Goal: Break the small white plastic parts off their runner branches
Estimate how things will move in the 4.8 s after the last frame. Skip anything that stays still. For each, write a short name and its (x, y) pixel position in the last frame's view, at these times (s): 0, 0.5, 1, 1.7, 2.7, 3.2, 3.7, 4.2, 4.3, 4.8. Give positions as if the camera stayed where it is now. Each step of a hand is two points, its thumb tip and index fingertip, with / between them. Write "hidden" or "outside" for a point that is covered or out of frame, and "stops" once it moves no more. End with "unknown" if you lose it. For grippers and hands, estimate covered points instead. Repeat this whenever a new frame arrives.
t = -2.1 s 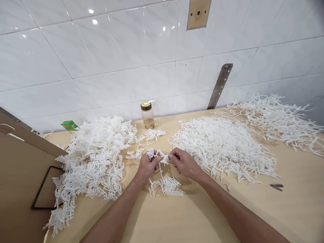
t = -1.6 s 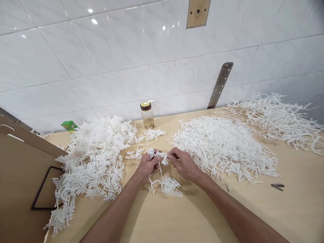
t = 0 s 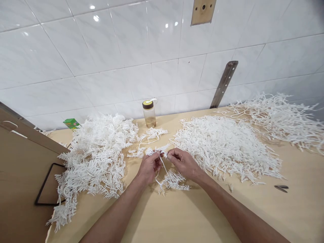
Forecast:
left hand: (160, 150)/(163, 157) (161, 151)/(160, 160) (165, 157)/(159, 166) (168, 156)/(161, 165) (168, 157)/(166, 154) (169, 157)/(166, 158) (170, 159)/(163, 165) (169, 160)/(166, 158) (168, 160)/(164, 162) (170, 160)/(166, 160)

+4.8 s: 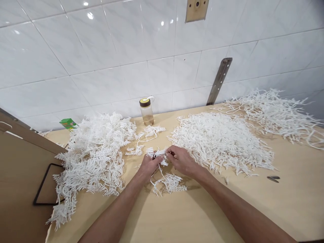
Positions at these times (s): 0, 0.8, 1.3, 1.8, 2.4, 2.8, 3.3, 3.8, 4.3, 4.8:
left hand: (167, 156)/(164, 157) (166, 156)/(163, 156) (163, 153)/(157, 161) (163, 152)/(161, 155) (163, 155)/(163, 157) (162, 153)/(156, 161) (163, 155)/(163, 159) (166, 156)/(166, 158) (168, 156)/(167, 158) (166, 156)/(161, 162)
right hand: (168, 154)/(166, 156) (178, 148)/(177, 151) (169, 150)/(168, 153) (167, 152)/(166, 155) (173, 150)/(173, 153) (180, 148)/(176, 147) (166, 157)/(167, 159) (170, 157)/(169, 161) (170, 157)/(170, 161) (169, 156)/(168, 158)

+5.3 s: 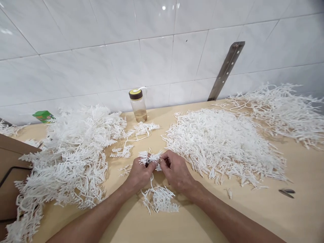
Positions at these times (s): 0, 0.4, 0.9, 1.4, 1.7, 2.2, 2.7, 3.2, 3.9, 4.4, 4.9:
left hand: (159, 160)/(157, 164) (154, 158)/(152, 163) (154, 157)/(152, 163) (154, 158)/(153, 162) (155, 159)/(152, 166) (152, 156)/(148, 165) (149, 154)/(145, 163) (149, 154)/(147, 163) (154, 158)/(152, 163) stops
right hand: (163, 160)/(163, 163) (163, 154)/(164, 156) (157, 161)/(156, 162) (158, 161)/(157, 164) (160, 162)/(160, 166) (163, 153)/(165, 158) (162, 158)/(162, 166) (168, 157)/(164, 150) (156, 164)/(155, 165) (157, 164)/(158, 168) (157, 165)/(157, 167)

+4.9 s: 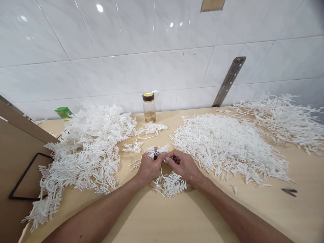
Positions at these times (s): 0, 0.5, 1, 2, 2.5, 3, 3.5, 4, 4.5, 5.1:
white plastic runner branch with small parts: (161, 173) (161, 174) (162, 175) (155, 168) (158, 171) (159, 175) stops
left hand: (165, 152)/(162, 158) (163, 154)/(161, 160) (164, 155)/(161, 164) (157, 146)/(156, 155) (160, 150)/(162, 155) (164, 157)/(165, 162) (163, 155)/(165, 160) (165, 155)/(162, 160) (165, 155)/(167, 155) (165, 154)/(163, 158)
right hand: (167, 159)/(167, 162) (169, 158)/(169, 161) (172, 153)/(173, 158) (165, 165)/(166, 168) (185, 146)/(183, 147) (175, 152)/(173, 148) (172, 153)/(171, 154) (173, 154)/(172, 149) (173, 153)/(171, 154) (174, 155)/(172, 159)

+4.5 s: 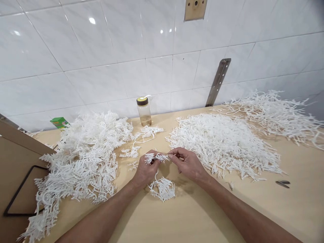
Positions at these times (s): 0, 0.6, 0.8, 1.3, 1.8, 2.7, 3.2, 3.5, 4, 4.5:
left hand: (162, 157)/(164, 158) (161, 157)/(160, 161) (162, 157)/(160, 161) (162, 158)/(157, 164) stops
right hand: (169, 155)/(168, 156) (170, 157)/(169, 161) (170, 160)/(170, 165) (170, 160)/(171, 165) (172, 162)/(170, 164) (171, 158)/(174, 166) (172, 165)/(172, 167) (173, 166)/(173, 168) (170, 162)/(169, 162) (178, 149)/(178, 152)

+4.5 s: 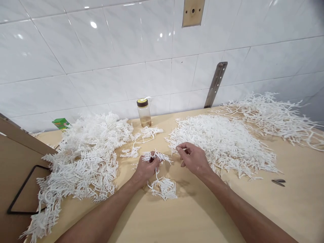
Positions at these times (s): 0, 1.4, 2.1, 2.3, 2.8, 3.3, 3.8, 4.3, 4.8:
right hand: (177, 149)/(177, 152) (171, 161)/(169, 163) (168, 160)/(167, 164) (169, 161)/(167, 163) (166, 161)/(167, 160) (181, 150)/(182, 151) (166, 159)/(165, 160) (169, 160)/(168, 163) (169, 163)/(168, 162)

